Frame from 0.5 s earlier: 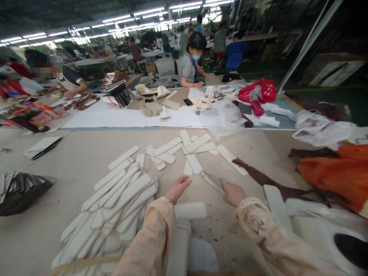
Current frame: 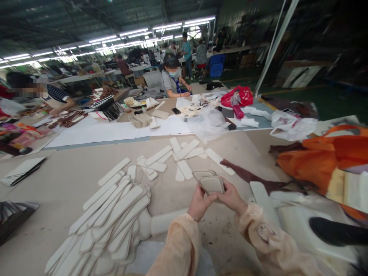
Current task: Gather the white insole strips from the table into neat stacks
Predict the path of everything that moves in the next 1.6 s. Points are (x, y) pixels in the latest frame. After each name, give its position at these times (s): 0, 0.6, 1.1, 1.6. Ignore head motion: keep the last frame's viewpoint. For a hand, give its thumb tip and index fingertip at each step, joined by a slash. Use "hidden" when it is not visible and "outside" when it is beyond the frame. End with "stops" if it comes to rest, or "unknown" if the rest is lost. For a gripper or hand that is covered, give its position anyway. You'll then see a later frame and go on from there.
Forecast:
stack of white insole strips: (210, 182) (216, 178) outside outside
left hand: (216, 196)/(206, 181) (215, 192)/(209, 183) (176, 273)/(172, 257) outside/(162, 259)
right hand: (211, 192)/(211, 180) (210, 196)/(215, 185) outside outside

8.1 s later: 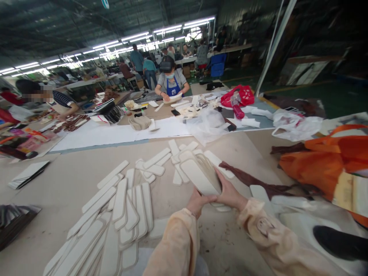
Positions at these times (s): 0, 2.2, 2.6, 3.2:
stack of white insole strips: (201, 176) outside outside outside
left hand: (218, 200)/(208, 181) outside outside outside
right hand: (210, 198)/(215, 168) outside outside outside

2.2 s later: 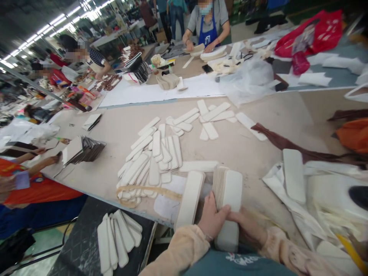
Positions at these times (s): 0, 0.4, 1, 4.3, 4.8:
stack of white insole strips: (228, 208) (214, 215) (220, 213) (209, 181) (209, 181)
stack of white insole strips: hidden hidden hidden (184, 131) (211, 146)
left hand: (228, 207)/(211, 192) (215, 212)/(203, 198) (218, 223)/(209, 203) (178, 143)/(174, 140) (184, 148)/(184, 146)
right hand: (223, 214)/(215, 200) (210, 215)/(205, 206) (216, 216)/(209, 209) (185, 137)/(185, 132) (230, 151)/(223, 139)

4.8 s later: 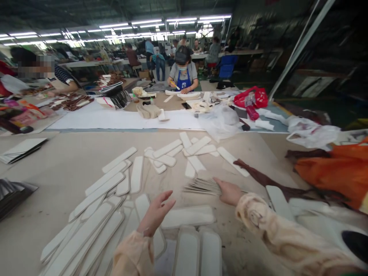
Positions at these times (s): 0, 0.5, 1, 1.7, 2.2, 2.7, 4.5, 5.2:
stack of white insole strips: (202, 186) (236, 171) (311, 212) hidden (196, 227) (226, 211) (189, 217) (189, 217)
single white insole strip: (187, 217) (187, 217) (187, 217) (187, 217) (193, 220) (167, 201) hidden hidden
loose bunch of white insole strips: hidden hidden hidden hidden hidden hidden (139, 213) (120, 183)
left hand: (175, 199)/(172, 192) (221, 201)/(198, 184) (259, 217)/(246, 194) (199, 202)/(194, 184) (172, 226)/(176, 212) (160, 212)/(158, 208) (133, 222)/(129, 213) (119, 203)/(113, 188)
right hand: (224, 194)/(214, 178) (229, 188)/(228, 175) (245, 212)/(246, 191) (201, 204)/(196, 182) (208, 203)/(201, 195) (230, 196)/(230, 189) (141, 219)/(147, 215) (125, 209)/(130, 191)

